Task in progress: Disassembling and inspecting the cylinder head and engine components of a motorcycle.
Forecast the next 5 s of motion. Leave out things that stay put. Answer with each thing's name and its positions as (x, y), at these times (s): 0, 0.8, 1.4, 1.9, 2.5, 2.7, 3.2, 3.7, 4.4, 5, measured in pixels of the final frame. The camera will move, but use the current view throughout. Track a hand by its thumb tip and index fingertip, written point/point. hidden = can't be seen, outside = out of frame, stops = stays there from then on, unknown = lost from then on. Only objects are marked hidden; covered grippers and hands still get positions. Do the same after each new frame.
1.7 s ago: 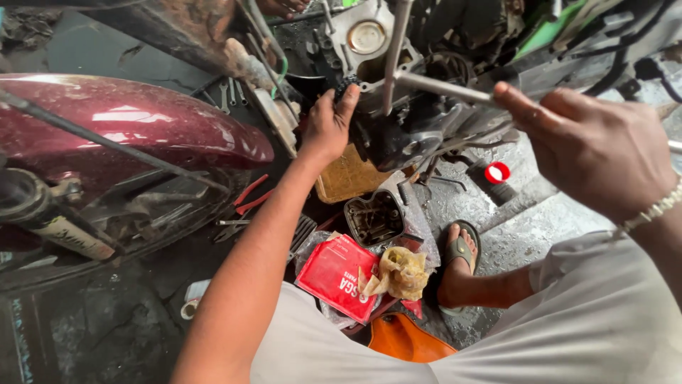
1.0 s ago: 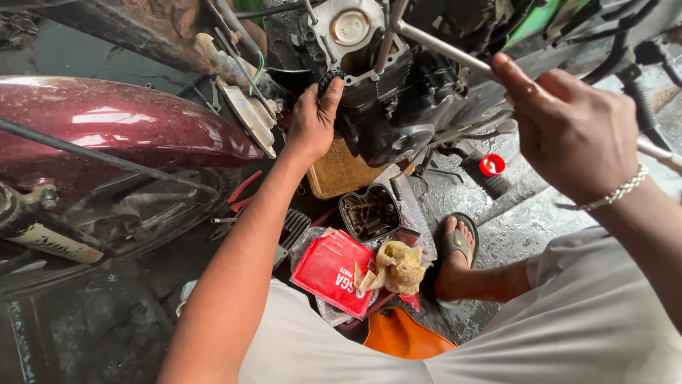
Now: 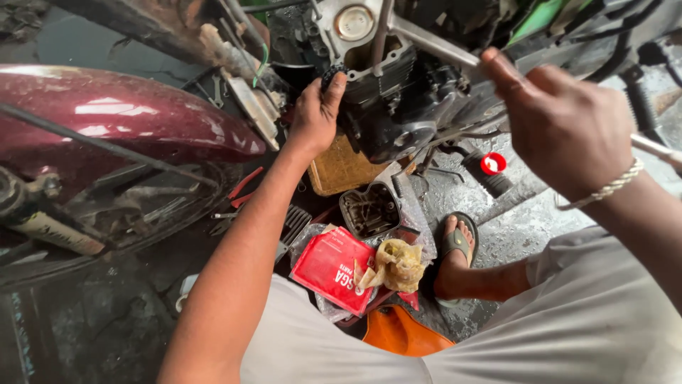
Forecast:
T-handle socket wrench: (467, 59) (392, 243) (382, 236) stops
yellow rag: (396, 266) (396, 266) (393, 248) (353, 107) outside outside outside outside outside outside
timing chain: (334, 73) (330, 73) (337, 62) (328, 62) (315, 63) (315, 65) (314, 56) (311, 63) (296, 51) (298, 50)
left hand: (341, 77)/(332, 99) (333, 93)/(331, 88) (340, 102)/(330, 108) (340, 98)/(325, 112) (334, 106)/(320, 105) (337, 108)/(323, 109) (334, 110)/(325, 111) (331, 113)/(322, 115) (327, 107)/(313, 115) (325, 104)/(312, 110)
right hand: (501, 80)/(483, 47) (406, 245)/(406, 242) (398, 269)/(393, 254) (408, 168)/(424, 125) (349, 10)/outside outside (354, 39)/(353, 37) (331, 16)/(308, 25) (325, 25)/(322, 8) (334, 33)/(349, 19)

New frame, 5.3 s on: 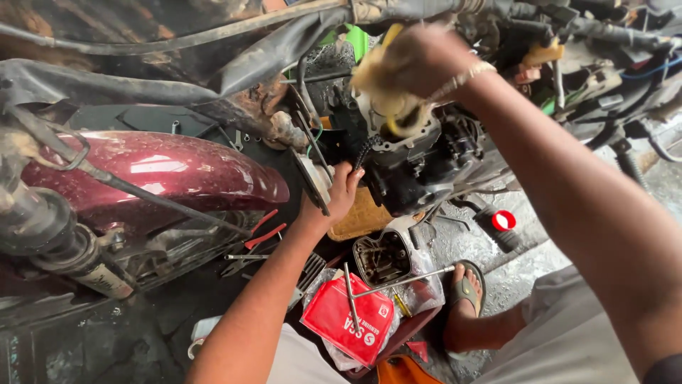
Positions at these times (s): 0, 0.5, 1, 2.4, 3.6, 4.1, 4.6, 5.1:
yellow rag: (386, 85) (372, 58) (366, 100) (464, 143) (519, 230) (581, 267) (562, 277) (510, 236)
timing chain: (364, 151) (362, 149) (363, 150) (365, 151) (342, 156) stops
left hand: (362, 172)/(348, 173) (362, 170)/(347, 173) (361, 172)/(345, 173) (360, 172)/(349, 174) (401, 287)/(401, 286) (432, 279)/(430, 282) (419, 289)/(423, 296) (415, 332)/(401, 328)
right hand: (387, 97)/(396, 90) (399, 39)/(378, 44) (379, 101)/(390, 99) (451, 109)/(462, 113) (526, 237)/(527, 212) (555, 236)/(548, 224) (543, 262)/(537, 248) (506, 200)/(512, 211)

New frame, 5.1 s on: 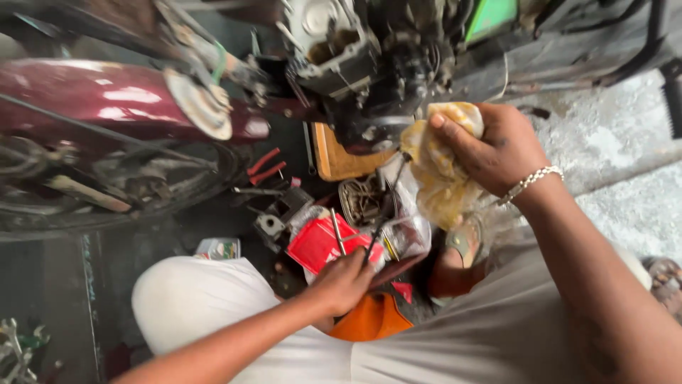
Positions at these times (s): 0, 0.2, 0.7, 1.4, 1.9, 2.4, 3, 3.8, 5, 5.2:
yellow rag: (442, 165) (442, 166) (347, 231) (456, 135) (349, 254) (361, 113) (313, 149) (360, 37) (380, 23) (384, 27)
long black chain guide: (383, 217) (361, 173) (348, 128) (342, 171) (296, 198) (215, 223) (220, 224) (223, 222) (273, 14) (260, 5)
left hand: (370, 265)/(362, 261) (338, 257)/(327, 246) (335, 252)/(326, 229) (324, 242)/(311, 242) (257, 199)/(255, 161) (211, 194)/(207, 172) (216, 194)/(218, 178) (220, 212)/(220, 190) outside outside
right hand: (433, 123)/(454, 141) (442, 133)/(445, 127) (320, 206)/(324, 200) (444, 93)/(449, 93) (339, 232)/(325, 201) (298, 126)/(302, 117) (276, 125)/(290, 130) outside outside outside

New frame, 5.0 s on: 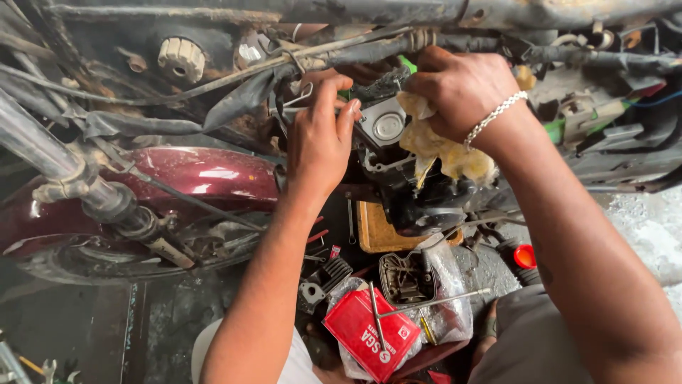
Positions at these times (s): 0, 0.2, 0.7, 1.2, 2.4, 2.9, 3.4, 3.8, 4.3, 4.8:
yellow rag: (442, 144) (445, 146) (445, 148) (446, 150) (450, 156) (445, 155) (443, 152) (442, 150) (442, 152) (424, 160)
long black chain guide: (360, 137) (360, 140) (375, 188) (358, 171) (350, 144) (360, 138) (375, 152) (376, 155) (373, 154) (359, 146)
left hand: (354, 102)/(347, 83) (339, 109)/(327, 92) (344, 225)/(338, 213) (309, 206)/(292, 209) (367, 140)/(355, 108) (369, 131)/(334, 93) (373, 132)/(365, 122) (373, 137)/(368, 133) (358, 135)/(358, 128) (358, 141)/(351, 128)
right hand: (429, 112)/(410, 89) (437, 110)/(412, 87) (433, 115)/(414, 90) (440, 111)/(416, 86) (434, 129)/(413, 99) (440, 120)/(414, 96) (433, 120)/(407, 94) (427, 122)/(407, 92) (431, 119)/(406, 94) (408, 119)/(391, 106)

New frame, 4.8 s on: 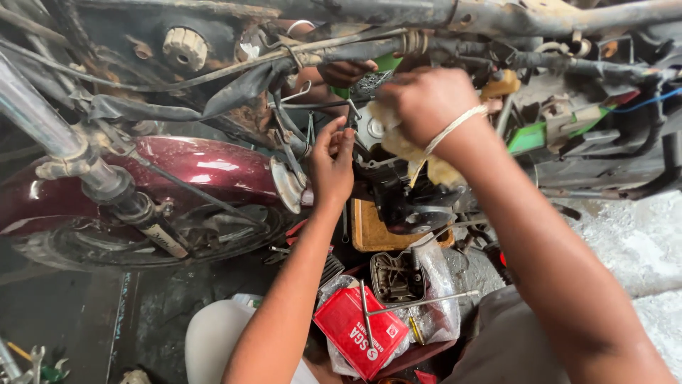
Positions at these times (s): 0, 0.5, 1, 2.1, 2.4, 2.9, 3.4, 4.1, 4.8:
yellow rag: (416, 151) (385, 181) (373, 263) (379, 234) (380, 240) (419, 291) (374, 222) (347, 227) (414, 249)
timing chain: hidden (358, 156) (372, 169) (373, 164) (372, 166) stops
long black chain guide: (353, 137) (375, 134) (397, 131) stops
red SGA parts packet: (361, 330) (361, 330) (361, 330) (361, 330) (361, 330) (361, 330) (361, 330) (361, 330) (363, 308)
left hand: (352, 132)/(345, 120) (357, 196)/(337, 184) (363, 196)/(359, 188) (360, 192)/(357, 179) (360, 192)/(353, 183) (357, 194)/(347, 179) (384, 228)/(362, 181) (338, 219)/(353, 211) (363, 311)/(347, 280)
right hand: (401, 111)/(385, 97) (327, 217)/(334, 213) (378, 280)/(351, 250) (368, 187)/(374, 176) (373, 197)/(378, 190) (372, 262)/(389, 255) (372, 222)/(360, 210) (367, 277)/(374, 271) (404, 229)/(417, 222)

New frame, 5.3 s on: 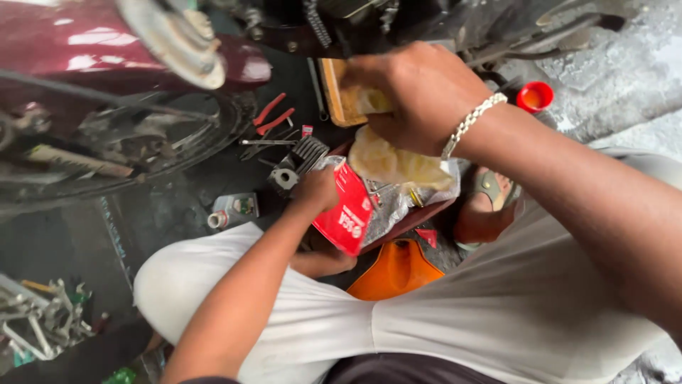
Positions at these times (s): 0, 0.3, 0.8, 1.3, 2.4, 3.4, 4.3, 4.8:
yellow rag: (394, 155) (419, 194) (412, 194) (415, 184) (367, 147) (487, 147) (464, 129) (557, 63)
red SGA parts packet: (343, 211) (347, 142) (323, 153) (321, 152) (296, 170) (313, 85) (257, 92) (257, 92)
metal cylinder head gasket: hidden hidden hidden hidden hidden (375, 100) (376, 147) (324, 35)
left hand: (325, 190)/(325, 176) (340, 177)/(344, 141) (344, 185)/(335, 156) (302, 151)/(310, 145) (316, 159)/(308, 143) (302, 82)/(304, 79) (339, 138)/(348, 140) (274, 82)/(298, 79)
right hand: (375, 120)/(349, 78) (347, 136)/(392, 133) (399, 159)/(371, 148) (374, 142)/(378, 133) (341, 192)/(331, 173) (444, 54)/(439, 60) (401, 72)/(396, 65) outside

